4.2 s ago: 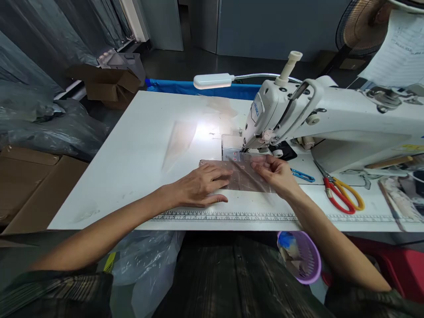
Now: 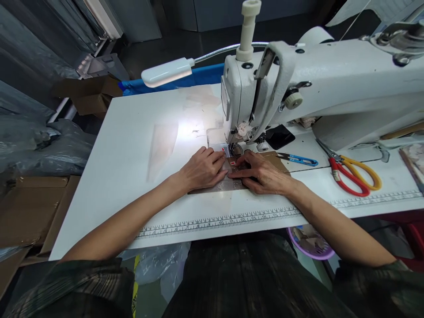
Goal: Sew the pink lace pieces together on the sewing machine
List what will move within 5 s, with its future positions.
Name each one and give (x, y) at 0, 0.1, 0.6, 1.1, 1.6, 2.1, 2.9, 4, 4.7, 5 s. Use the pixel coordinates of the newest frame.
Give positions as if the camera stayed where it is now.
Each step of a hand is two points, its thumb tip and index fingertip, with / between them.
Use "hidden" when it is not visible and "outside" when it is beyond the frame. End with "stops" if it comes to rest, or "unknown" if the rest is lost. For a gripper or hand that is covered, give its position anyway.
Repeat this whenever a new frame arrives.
sheer pink lace piece: (222, 174) (223, 173) (222, 168) (223, 168) (225, 163) (225, 162) (225, 163) (224, 164) (226, 164) (226, 158)
left hand: (227, 172)/(225, 162) (228, 169)/(227, 159) (226, 168)/(230, 154) (228, 168)/(229, 154) (229, 168)/(229, 153) (229, 173)/(230, 168) (228, 164)/(227, 156) (229, 181)/(231, 179) (229, 178)/(228, 180) (230, 184)/(229, 181)
right hand: (243, 179)/(228, 179) (243, 177)/(229, 177) (243, 172)/(230, 172) (243, 173)/(229, 170) (243, 173)/(230, 170) (243, 172)/(230, 168) (243, 170)/(229, 163) (245, 163)/(236, 159) (244, 167)/(232, 160) (243, 170)/(232, 166)

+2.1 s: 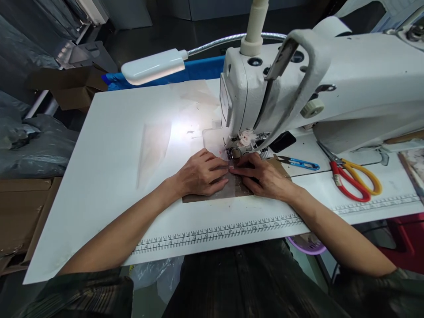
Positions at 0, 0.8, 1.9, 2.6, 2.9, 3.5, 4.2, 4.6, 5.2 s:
sheer pink lace piece: (223, 166) (223, 166) (224, 171) (226, 171) (225, 164) (219, 153) (213, 146) (206, 140) (204, 136)
left hand: (228, 180)/(229, 174) (226, 170)/(225, 160) (228, 189)/(230, 186) (227, 185)/(226, 186) (229, 192)/(228, 188) (227, 188)/(229, 181) (225, 181)/(229, 169) (224, 178)/(229, 162) (224, 176)/(226, 160)
right hand: (243, 178)/(229, 174) (242, 176)/(228, 168) (244, 169)/(234, 164) (243, 172)/(230, 165) (243, 176)/(230, 172) (240, 172)/(230, 162) (243, 173)/(231, 164) (247, 168)/(234, 161) (250, 154)/(253, 165)

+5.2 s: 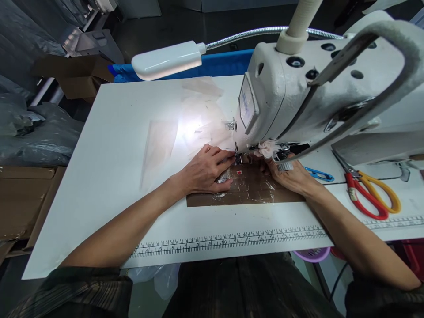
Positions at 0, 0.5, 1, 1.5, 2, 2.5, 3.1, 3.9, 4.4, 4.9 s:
sheer pink lace piece: (213, 139) (214, 139) (216, 138) (201, 140) (201, 140) (205, 145) (203, 133) (200, 110) (198, 99) (198, 99)
sheer pink lace piece: (159, 148) (159, 148) (159, 148) (134, 146) (222, 203) (220, 191) (235, 196) (241, 191) (244, 194) (251, 195)
left hand: (232, 181)/(234, 164) (234, 179)/(234, 154) (209, 145)/(213, 136) (112, 117)/(126, 127) (211, 211)/(223, 194) (192, 168)/(186, 169) (191, 153)/(196, 149) unknown
right hand: (262, 160)/(263, 172) (264, 164)/(272, 170) (260, 167)/(257, 163) unknown

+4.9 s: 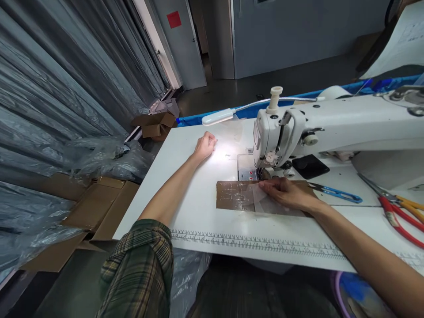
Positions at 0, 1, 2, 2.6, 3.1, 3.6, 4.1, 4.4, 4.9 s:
sheer pink lace piece: (268, 199) (268, 208) (258, 194) (254, 187) (252, 188) (261, 193) (259, 192) (256, 190) (242, 194)
left hand: (214, 142)/(214, 140) (266, 220)/(270, 227) (246, 190)/(241, 178) (232, 170)/(226, 174) (231, 173)/(229, 170) (250, 218)/(257, 191) (259, 233)/(272, 208) (245, 193)/(250, 185) (240, 189)/(238, 177)
right hand: (259, 184)/(264, 200) (253, 192)/(254, 215) (264, 189)/(262, 187) (268, 173)/(272, 181) (270, 177)/(276, 182) (277, 184)/(281, 180) (275, 181)/(284, 181) (264, 184)/(271, 185) (260, 197)/(251, 188)

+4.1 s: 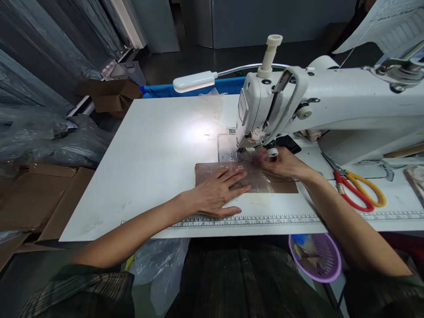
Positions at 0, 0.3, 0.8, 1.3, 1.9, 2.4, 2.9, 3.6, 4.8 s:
sheer pink lace piece: (240, 175) (239, 174) (224, 178) (223, 179) (226, 179) (225, 180) (226, 180) (225, 180) (226, 174)
left hand: (239, 214)/(252, 189) (227, 177)/(231, 168) (220, 173)/(218, 161) (219, 167)/(212, 152) (221, 168)/(213, 153) (218, 167)/(211, 153) (218, 167)/(211, 153) (218, 167)/(211, 153) (234, 166)/(236, 160)
right hand: (255, 163)/(263, 163) (245, 166)/(251, 167) (241, 180)/(231, 172) (245, 172)/(234, 166) (248, 172)/(236, 168) (248, 172)/(236, 169) (250, 170)/(238, 165) (251, 171)/(236, 169) (248, 175)/(236, 173)

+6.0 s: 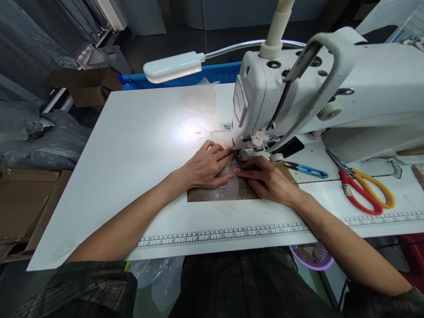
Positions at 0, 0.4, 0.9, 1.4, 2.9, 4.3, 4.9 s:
sheer pink lace piece: (226, 177) (229, 176) (228, 171) (227, 168) (227, 168) (229, 165) (226, 164)
left hand: (231, 176)/(237, 158) (233, 176)/(234, 159) (233, 183)/(235, 170) (233, 174)/(233, 161) (234, 190)/(235, 190) stops
right hand: (248, 178)/(235, 177) (250, 178)/(235, 177) (250, 177)/(235, 173) (249, 177)/(234, 169) (250, 174)/(237, 169) (253, 170)/(240, 166) (251, 178)/(238, 173)

